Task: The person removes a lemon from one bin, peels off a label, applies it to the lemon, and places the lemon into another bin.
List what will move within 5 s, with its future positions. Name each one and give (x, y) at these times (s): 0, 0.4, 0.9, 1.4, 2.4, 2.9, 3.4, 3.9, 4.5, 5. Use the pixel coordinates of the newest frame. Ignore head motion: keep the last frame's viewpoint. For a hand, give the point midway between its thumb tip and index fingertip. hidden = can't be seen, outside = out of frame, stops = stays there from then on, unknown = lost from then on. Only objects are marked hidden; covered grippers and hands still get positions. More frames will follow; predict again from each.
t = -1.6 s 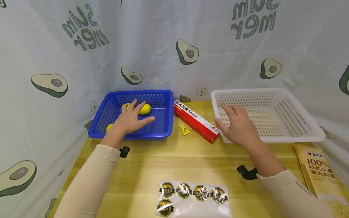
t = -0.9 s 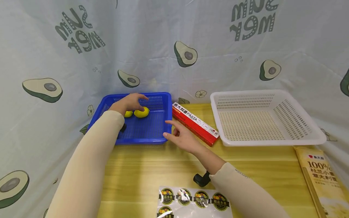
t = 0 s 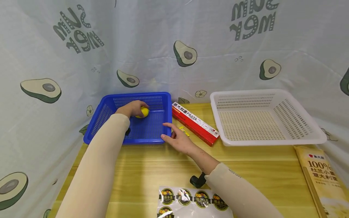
yellow lemon: (142, 112) (143, 104) (135, 112) (162, 161) (194, 161) (195, 161) (198, 159) stops
glossy sticker sheet: (195, 205) (195, 205) (195, 205) (195, 205) (194, 206) (190, 203) (185, 195) stops
round black and gold sticker: (220, 202) (220, 202) (220, 202) (220, 202) (215, 197) (210, 192) (206, 183) stops
left hand: (152, 112) (153, 104) (144, 108) (171, 156) (204, 157) (201, 155) (201, 189) stops
right hand: (168, 131) (168, 130) (171, 128) (205, 152) (219, 198) (214, 192) (210, 184) (213, 184) stops

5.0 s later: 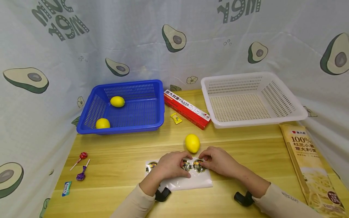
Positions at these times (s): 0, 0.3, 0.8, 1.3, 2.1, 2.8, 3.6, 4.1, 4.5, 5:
round black and gold sticker: (199, 165) (199, 166) (199, 167) (198, 167) (197, 169) (197, 169) (200, 166) (200, 160) (193, 148) (192, 137)
left hand: (198, 170) (198, 170) (199, 170) (200, 166) (200, 166) (200, 165) (199, 172) (199, 160) (195, 151) (193, 139)
right hand: (206, 163) (206, 163) (205, 165) (204, 165) (204, 167) (205, 167) (209, 162) (209, 156) (207, 149) (205, 138)

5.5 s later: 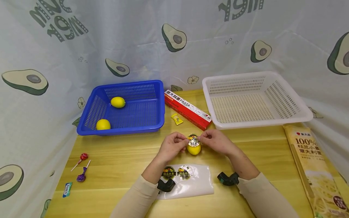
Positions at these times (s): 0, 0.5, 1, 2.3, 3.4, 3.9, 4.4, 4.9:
yellow lemon: (194, 145) (194, 145) (193, 145) (195, 140) (186, 138) (183, 141) (183, 142) (189, 140)
round black and gold sticker: (194, 141) (193, 142) (192, 142) (197, 139) (187, 140) (184, 145) (183, 144) (189, 143)
left hand: (195, 142) (194, 143) (194, 143) (200, 140) (194, 133) (193, 133) (186, 132) (195, 133)
right hand: (206, 141) (206, 141) (204, 142) (197, 139) (194, 135) (191, 136) (191, 138) (194, 135)

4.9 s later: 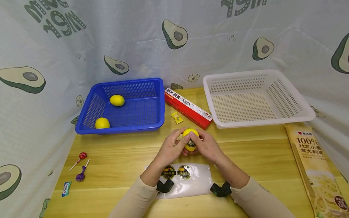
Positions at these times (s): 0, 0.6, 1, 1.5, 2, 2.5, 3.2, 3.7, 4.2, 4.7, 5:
yellow lemon: (190, 140) (189, 142) (189, 144) (190, 141) (195, 137) (197, 137) (194, 136) (191, 135) (185, 133) (185, 137) (186, 138)
round black and gold sticker: (190, 142) (191, 145) (189, 145) (189, 142) (195, 136) (195, 139) (193, 137) (192, 135) (184, 131) (184, 137) (185, 138)
right hand: (195, 134) (200, 137) (198, 137) (201, 134) (198, 134) (203, 131) (205, 130) (204, 131) (198, 130) (224, 131) (260, 122)

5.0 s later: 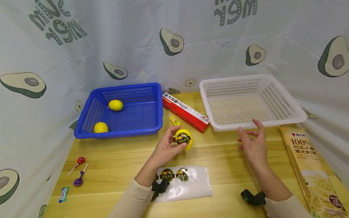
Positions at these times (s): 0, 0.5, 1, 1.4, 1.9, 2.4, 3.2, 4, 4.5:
yellow lemon: (184, 139) (193, 132) (230, 110) (232, 117) (231, 115) (224, 111) (221, 113) stops
round black and gold sticker: (183, 139) (192, 131) (232, 112) (234, 117) (233, 114) (227, 107) (224, 112) stops
left hand: (191, 136) (202, 130) (241, 111) (243, 116) (241, 113) (237, 108) (152, 115) (110, 127) (114, 126)
right hand: (254, 123) (261, 120) (261, 121) (262, 121) (262, 122) (263, 122) (203, 127) (157, 122) (157, 122)

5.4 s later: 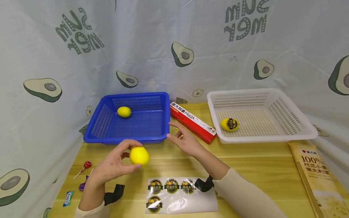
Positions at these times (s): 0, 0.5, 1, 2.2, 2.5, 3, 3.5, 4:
yellow lemon: (139, 156) (178, 166) (187, 161) stops
left hand: (146, 157) (187, 167) (197, 161) (194, 188) (195, 187) (194, 185) (194, 185) (195, 188)
right hand: (174, 131) (203, 166) (201, 183) (199, 183) (197, 183) (196, 183) (196, 182) (198, 181)

